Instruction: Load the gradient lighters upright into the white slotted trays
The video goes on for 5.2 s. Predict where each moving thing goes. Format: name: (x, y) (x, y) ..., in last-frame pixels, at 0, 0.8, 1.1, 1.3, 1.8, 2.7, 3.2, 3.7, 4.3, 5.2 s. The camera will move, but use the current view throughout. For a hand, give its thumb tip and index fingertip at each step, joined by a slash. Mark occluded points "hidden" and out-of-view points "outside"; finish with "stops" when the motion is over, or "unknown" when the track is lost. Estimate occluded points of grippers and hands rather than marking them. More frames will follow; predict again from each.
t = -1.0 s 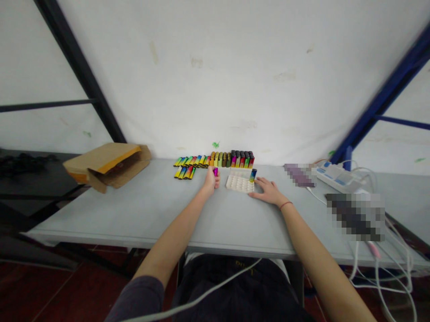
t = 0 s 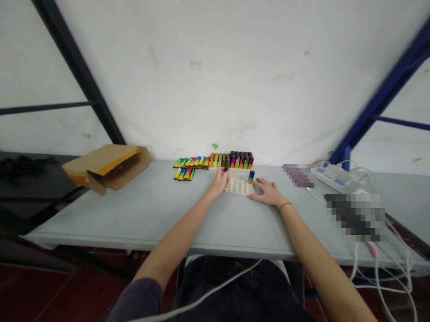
magenta-yellow gradient lighter: (225, 174) (251, 181) (250, 180) (250, 180) (250, 180) (250, 180) (250, 180) (250, 180) (250, 180) hidden
red-yellow gradient lighter: (187, 174) (187, 174) (187, 174) (187, 174) (188, 169) (215, 173) (216, 173) (231, 176) (248, 180) (250, 183)
left hand: (229, 169)/(228, 173) (249, 182)/(252, 175) (248, 181)/(248, 172) (216, 167)/(216, 162) (193, 168)/(191, 167) (212, 163)/(215, 172) (213, 163)/(217, 173) unknown

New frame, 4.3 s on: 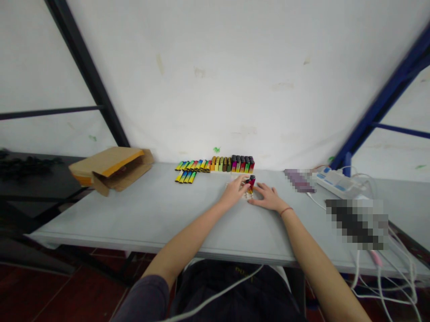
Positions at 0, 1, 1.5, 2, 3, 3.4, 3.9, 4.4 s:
green-yellow gradient lighter: (193, 178) (193, 178) (196, 175) (214, 178) (209, 175) (207, 175) (239, 182) (250, 189)
left hand: (249, 185)/(251, 179) (248, 185)/(251, 178) (196, 177)/(196, 176) (217, 175)/(216, 173) unknown

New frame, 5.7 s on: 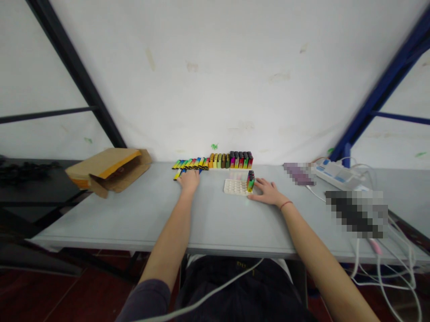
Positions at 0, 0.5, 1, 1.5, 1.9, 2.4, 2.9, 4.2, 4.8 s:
blue-yellow gradient lighter: hidden (210, 171) (210, 175) (208, 173) (208, 172) (208, 172) (239, 179) (253, 187) (252, 187)
left hand: (200, 171)/(199, 174) (208, 163)/(212, 167) (205, 162)/(212, 170) (206, 166)/(209, 173) (204, 168)/(208, 173) (205, 167)/(210, 172) (249, 179)/(245, 178) (251, 186)/(255, 181) (190, 174)/(188, 173)

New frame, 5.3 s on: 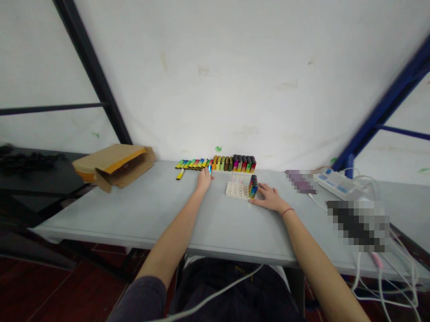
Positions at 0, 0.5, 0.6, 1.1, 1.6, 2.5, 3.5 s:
blue-yellow gradient lighter: (210, 169) (213, 176) (213, 176) (213, 175) (221, 174) (245, 179) (246, 181)
left hand: (208, 168)/(212, 171) (210, 163)/(214, 175) (211, 164)/(214, 175) (210, 167)/(215, 175) (225, 168)/(226, 171) (246, 177)/(248, 174) (182, 171)/(182, 167)

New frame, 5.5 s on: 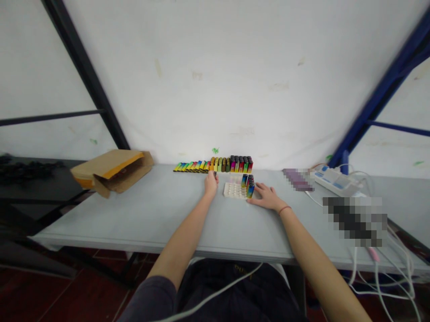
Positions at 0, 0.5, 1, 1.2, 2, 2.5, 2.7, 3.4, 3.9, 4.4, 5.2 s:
bunch of gradient lighters: (185, 166) (185, 166) (185, 166) (185, 166) (185, 166) (185, 166) (185, 166) (183, 166) (183, 167) (179, 167) (186, 178)

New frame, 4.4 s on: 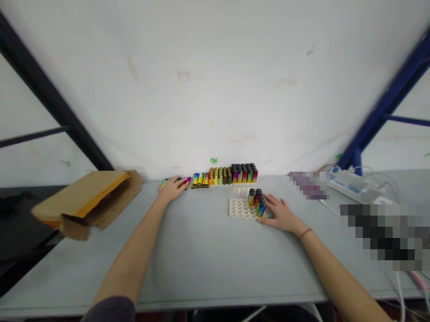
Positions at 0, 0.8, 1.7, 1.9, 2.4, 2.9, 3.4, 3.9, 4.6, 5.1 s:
bunch of gradient lighters: (175, 183) (184, 200) (198, 197) stops
blue-yellow gradient lighter: hidden (180, 185) (180, 185) (178, 187) (174, 191) (224, 186) (224, 197) (228, 193) (235, 186) (252, 201)
left hand: (186, 183)/(187, 179) (197, 201)/(196, 195) (212, 199)/(210, 192) (189, 185)/(189, 179) (173, 194)/(170, 187) (229, 181)/(227, 182) (220, 183)/(223, 198) unknown

